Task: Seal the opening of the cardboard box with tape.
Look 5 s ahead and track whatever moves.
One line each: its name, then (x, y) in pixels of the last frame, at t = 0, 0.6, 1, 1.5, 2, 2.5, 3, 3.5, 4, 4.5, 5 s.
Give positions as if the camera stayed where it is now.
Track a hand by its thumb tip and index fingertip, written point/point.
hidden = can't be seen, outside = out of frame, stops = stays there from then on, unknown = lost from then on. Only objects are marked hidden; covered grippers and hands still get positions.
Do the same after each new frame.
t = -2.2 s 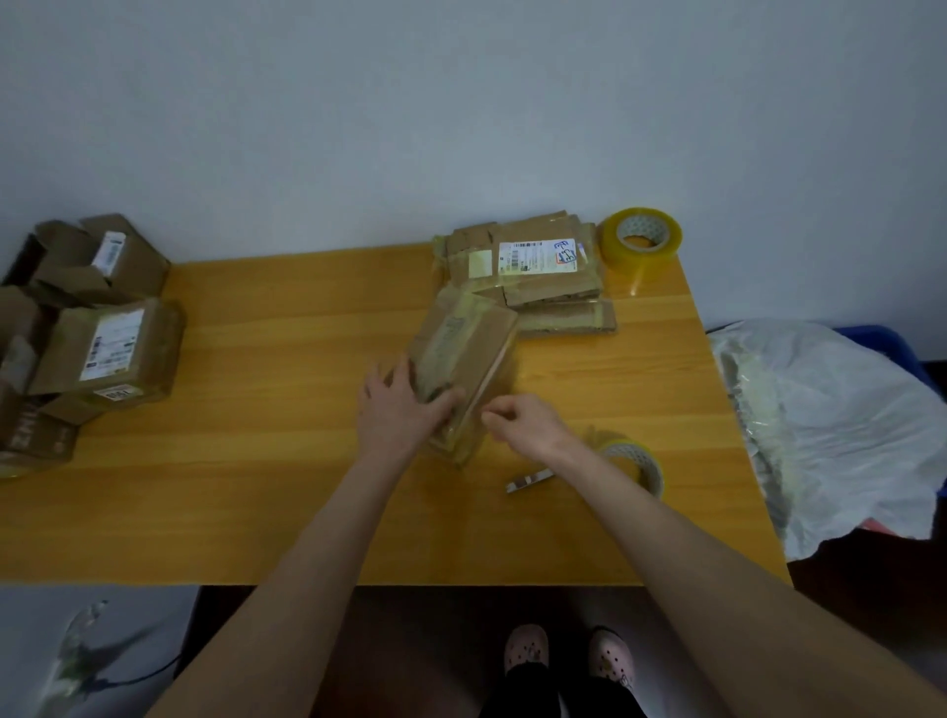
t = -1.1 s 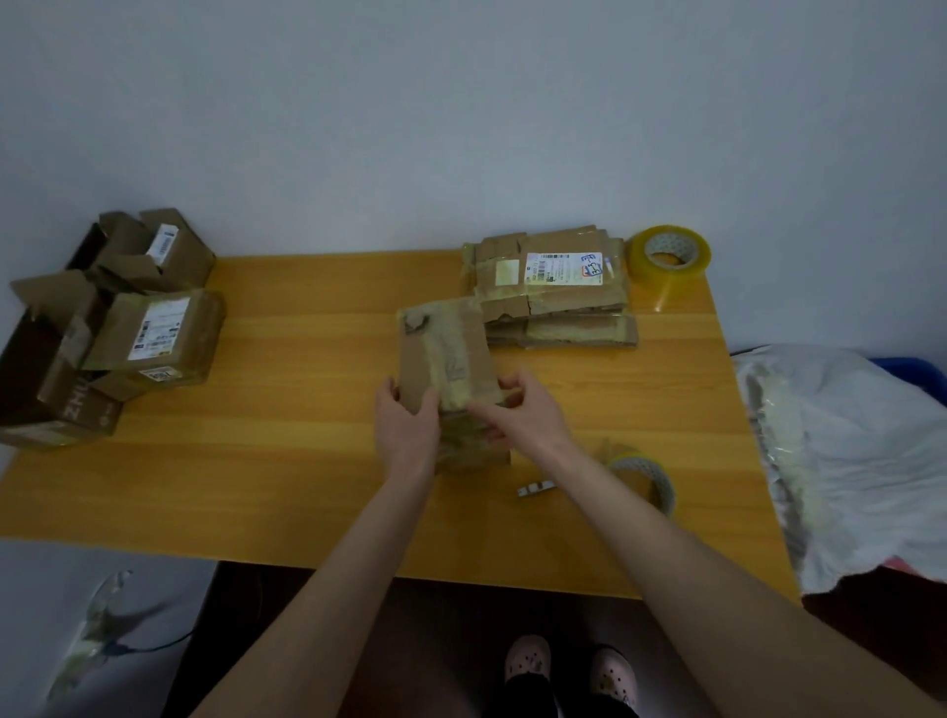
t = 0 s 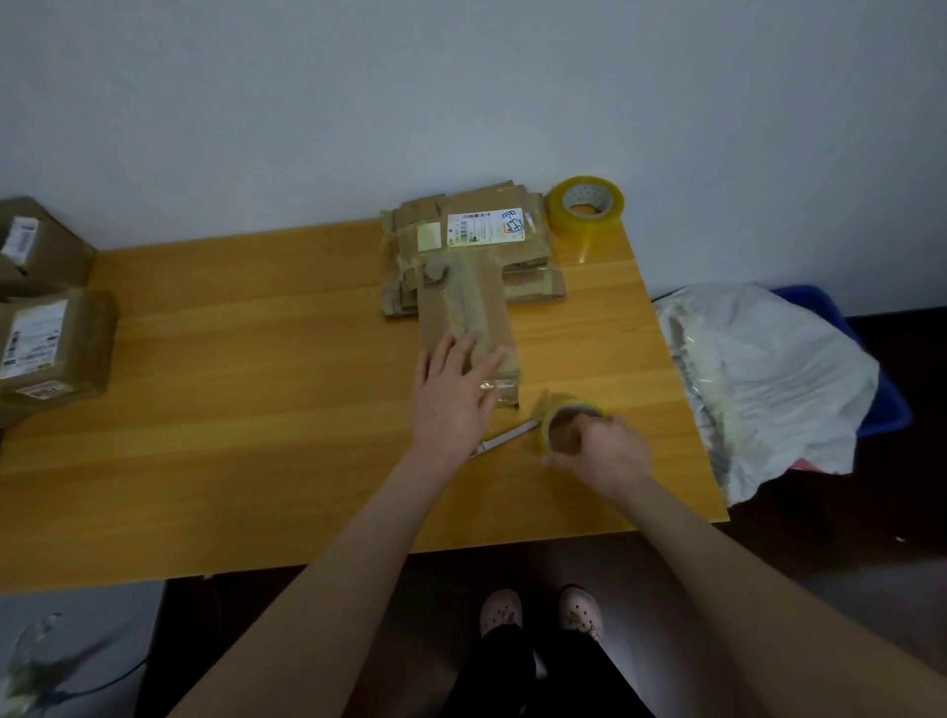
yellow tape roll: (574, 431) (600, 336) (569, 319) (592, 363) (602, 384) (568, 400) (590, 377) (584, 371) (558, 354) (541, 357) (552, 368)
left hand: (493, 387)/(498, 344) (520, 306)/(513, 247) (502, 280)/(508, 291) (441, 325)/(452, 337) (399, 352)/(410, 364) (366, 384)/(376, 395) (396, 384)/(400, 389) (377, 384)/(383, 394) (388, 373)/(395, 385) (439, 393)/(450, 364) (470, 408)/(500, 344)
right hand: (540, 452)/(570, 441) (617, 361)/(609, 338) (579, 324)/(576, 323) (585, 360)/(601, 369) (581, 377)/(594, 389) (555, 391)/(549, 391) (566, 362)/(569, 337) (554, 352)/(556, 330) (536, 348)/(538, 329) (518, 349)/(525, 334) (552, 377)/(554, 361)

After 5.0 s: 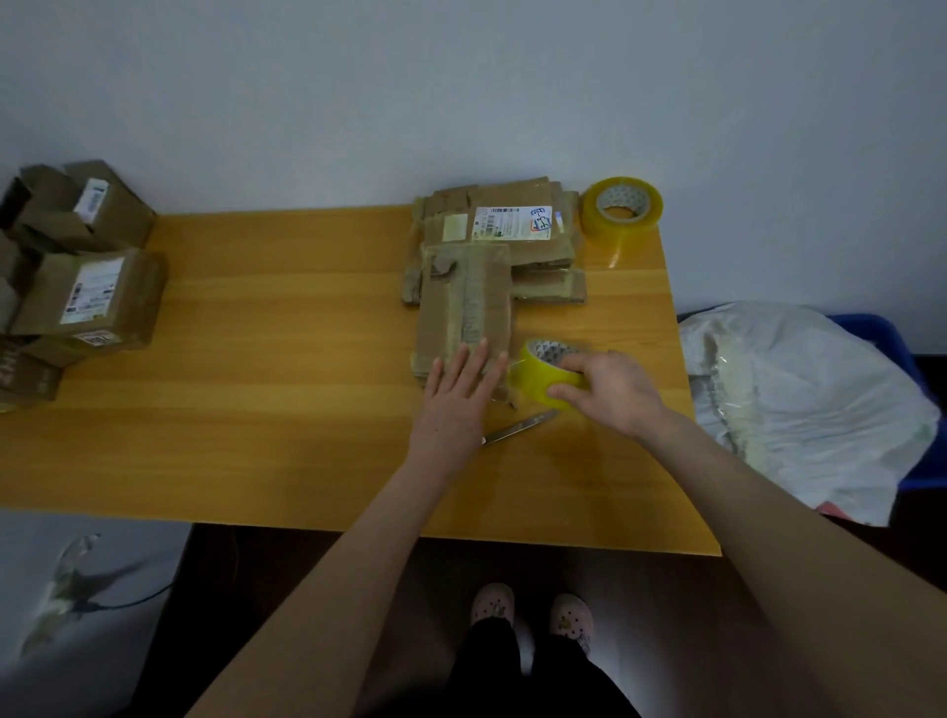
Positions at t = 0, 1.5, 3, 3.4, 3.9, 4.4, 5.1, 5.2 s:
long taped cardboard box: (465, 315) (477, 324) (477, 324) (481, 323) (479, 318) (479, 319) (483, 330) (483, 330)
yellow tape roll: (549, 375) (590, 386) (597, 388) (584, 392) (603, 383) (617, 397) (639, 402) (639, 400)
metal utility knife: (515, 429) (520, 442) (502, 436) (502, 445) stops
left hand: (463, 404)/(496, 346) (502, 451)/(494, 447) (487, 446)/(486, 430) (517, 399)/(520, 383) (513, 386)/(521, 342) (521, 383)/(516, 345) (591, 361)/(597, 354) (587, 358)/(609, 363)
right hand: (547, 384)/(555, 368) (568, 358)/(568, 358) (579, 356)/(578, 363) (565, 362)/(568, 363) (582, 359)/(578, 357) (612, 370)/(613, 366) (617, 383)/(631, 340) (619, 380)/(637, 330)

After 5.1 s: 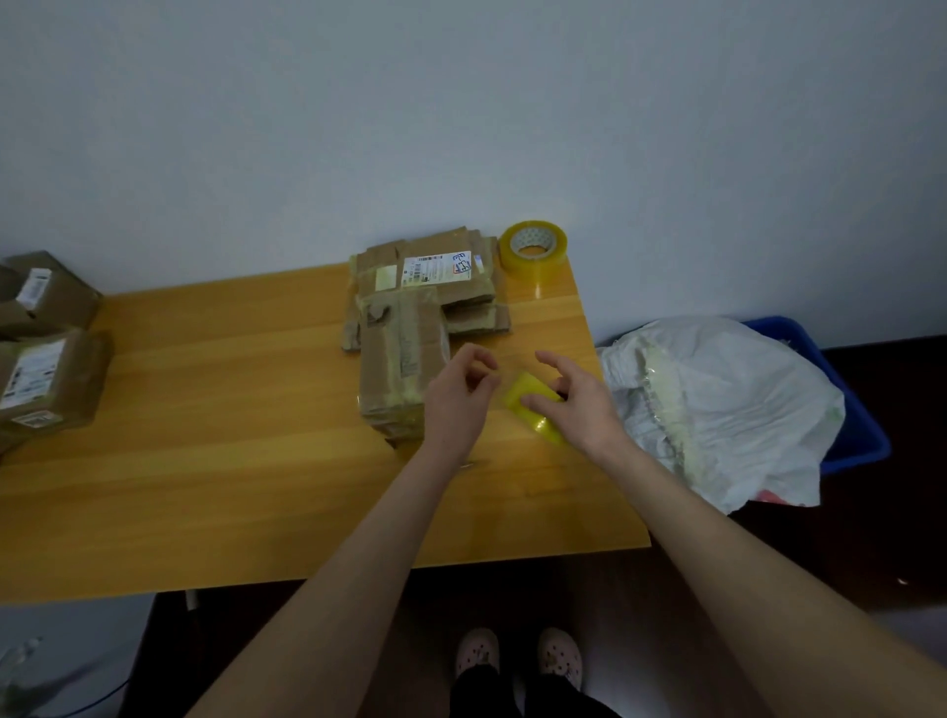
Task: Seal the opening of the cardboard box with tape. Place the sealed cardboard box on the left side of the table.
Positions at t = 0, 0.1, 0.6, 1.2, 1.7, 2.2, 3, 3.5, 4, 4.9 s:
long taped cardboard box: (404, 363) (404, 363) (404, 363) (404, 363) (398, 355) (405, 360) (409, 362) (411, 360) (411, 360) (205, 282)
yellow tape roll: (539, 407) (538, 405) (530, 402) (531, 459) (527, 481) stops
left hand: (495, 376)/(496, 369) (492, 375)/(508, 376) (496, 379)/(488, 378) (353, 436)/(358, 414) (392, 405)/(357, 376) (389, 413)/(349, 374) (357, 393)/(350, 377) (369, 388)/(378, 395) (368, 374)/(367, 361) (114, 314)/(93, 259)
right hand: (520, 393)/(529, 355) (521, 390)/(533, 346) (510, 391)/(515, 356) (498, 453)/(494, 443) (419, 412)/(443, 364) (428, 402)/(448, 353) (443, 378)/(453, 365) (436, 377)/(444, 395) (408, 351)/(433, 339) (179, 278)/(215, 283)

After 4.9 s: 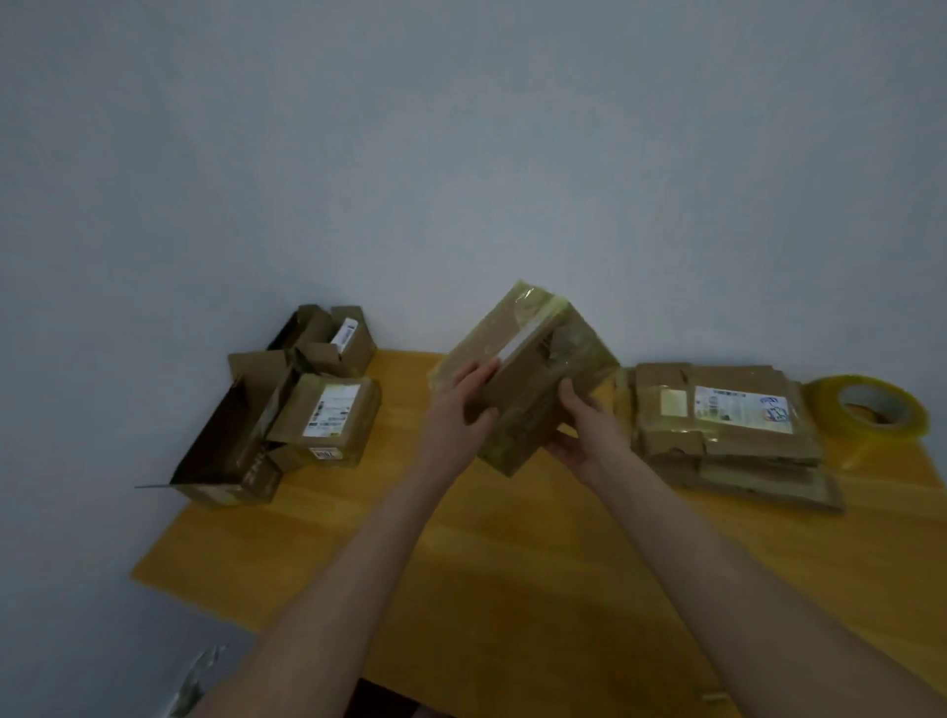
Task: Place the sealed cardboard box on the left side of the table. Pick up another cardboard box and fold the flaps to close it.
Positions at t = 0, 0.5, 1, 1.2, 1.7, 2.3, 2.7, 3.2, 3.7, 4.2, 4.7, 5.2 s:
long taped cardboard box: (524, 376) (407, 325) (312, 333) (329, 343) (348, 359) (346, 353) stops
small cardboard box with white label: (725, 412) (725, 412) (725, 412) (725, 412) (725, 412) (725, 412) (725, 412) (725, 412) (725, 412) (699, 412) (674, 435) (725, 411)
left hand: (494, 407)/(498, 354) (350, 353)/(362, 320) (285, 364)/(288, 335) (293, 359)/(293, 339) (315, 338)/(321, 337) (333, 336)/(330, 311) (422, 366)/(433, 340) (594, 418)/(593, 386) (742, 479)/(736, 440) (823, 483)/(800, 444) (710, 417)/(672, 398) (766, 374)/(685, 354)
right hand: (552, 383)/(557, 388) (399, 337)/(406, 340) (296, 352)/(302, 339) (318, 364)/(321, 356) (326, 355)/(338, 353) (368, 359)/(390, 366) (457, 377)/(478, 366) (646, 415)/(659, 397) (796, 465)/(807, 439) (858, 466)/(865, 448) (769, 405)/(773, 410) (845, 422)/(838, 412)

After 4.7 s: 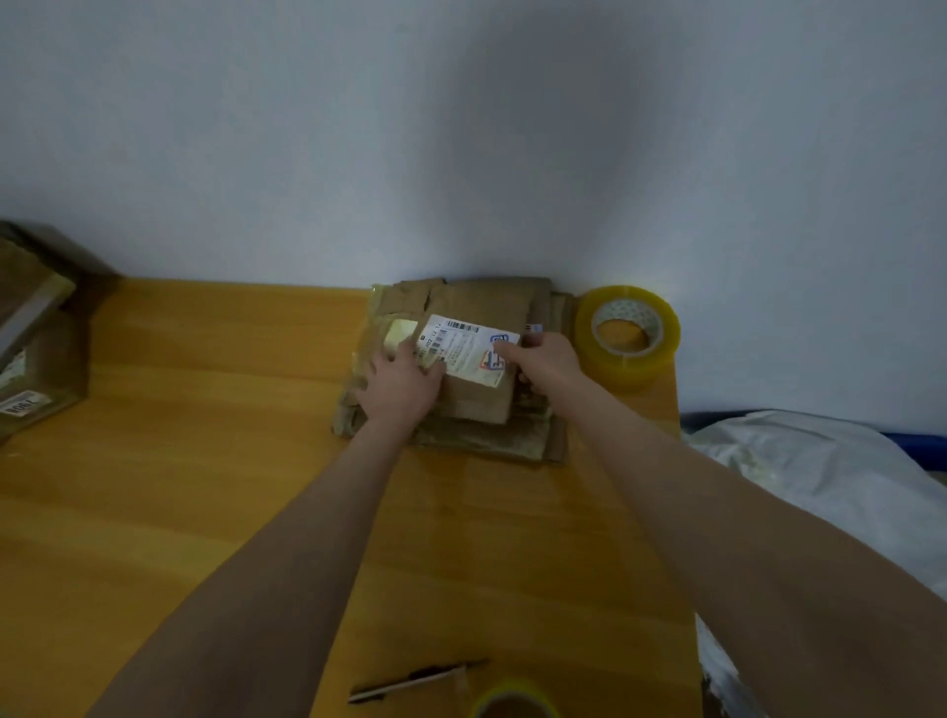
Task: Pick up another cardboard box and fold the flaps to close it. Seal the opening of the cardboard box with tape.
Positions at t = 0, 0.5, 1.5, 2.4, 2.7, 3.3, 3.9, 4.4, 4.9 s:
yellow tape roll: (515, 705) (515, 705) (515, 705) (515, 705) (515, 705) (526, 716) (513, 590) (489, 492) (468, 485)
small cardboard box with white label: (448, 364) (456, 356) (447, 598) (418, 609) (411, 625) (392, 664) (372, 682) outside outside
left hand: (440, 360)/(407, 335) (422, 332)/(342, 300) (414, 585)/(405, 523) (405, 522)/(402, 457) (404, 531)/(403, 463) (425, 551)/(433, 480) (406, 558)/(432, 499) (376, 513)/(408, 544) (358, 493)/(347, 532)
right hand: (495, 346)/(515, 343) (531, 384)/(529, 369) (519, 592)/(520, 508) (506, 522)/(511, 463) (502, 534)/(514, 469) outside (492, 665)/outside (460, 513)/(446, 506) (410, 582)/(439, 471)

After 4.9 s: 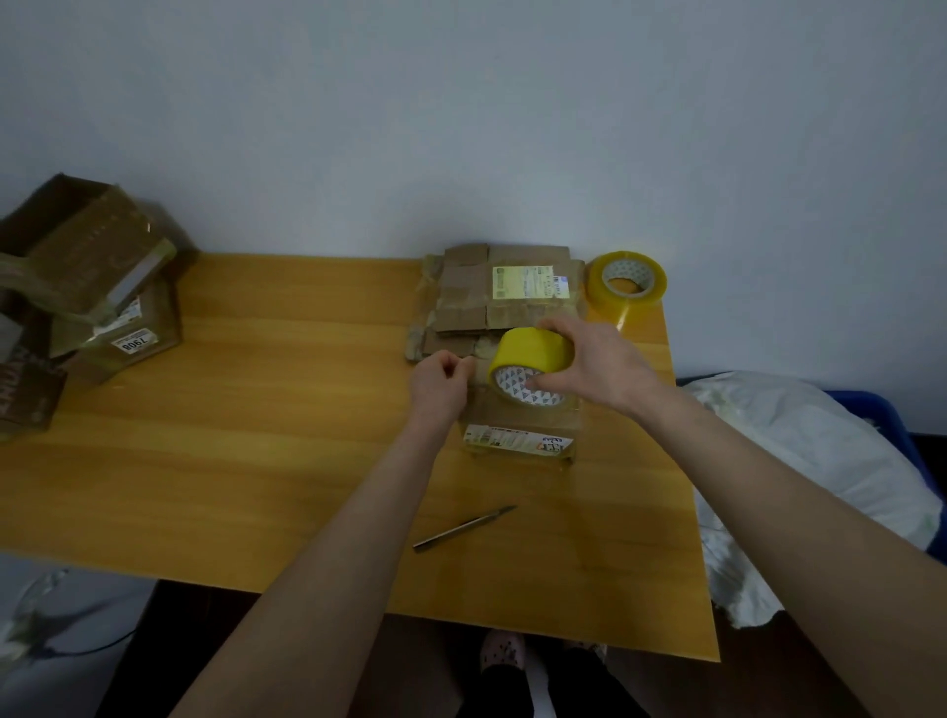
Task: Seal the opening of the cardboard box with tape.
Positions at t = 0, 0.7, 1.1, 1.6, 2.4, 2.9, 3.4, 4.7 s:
yellow tape roll: (531, 367) (545, 377) (555, 376) (500, 365) (579, 354) (539, 364) (590, 384) (547, 442)
small cardboard box with white label: (524, 419) (524, 419) (548, 416) (499, 411) (514, 392) (509, 401) (525, 382) (461, 408)
left hand: (465, 357)/(462, 377) (474, 387)/(476, 402) (489, 385)/(488, 361) (491, 414)/(462, 357) (500, 396)/(492, 336) (487, 403)/(492, 349) (482, 407)/(498, 360) (487, 445)/(499, 406)
right hand: (524, 380)/(534, 322) (519, 375)/(532, 324) (543, 389)/(573, 350) (507, 382)/(523, 338) (561, 355)/(581, 318) (533, 377)/(543, 320) (592, 391)/(580, 337) (532, 425)/(537, 398)

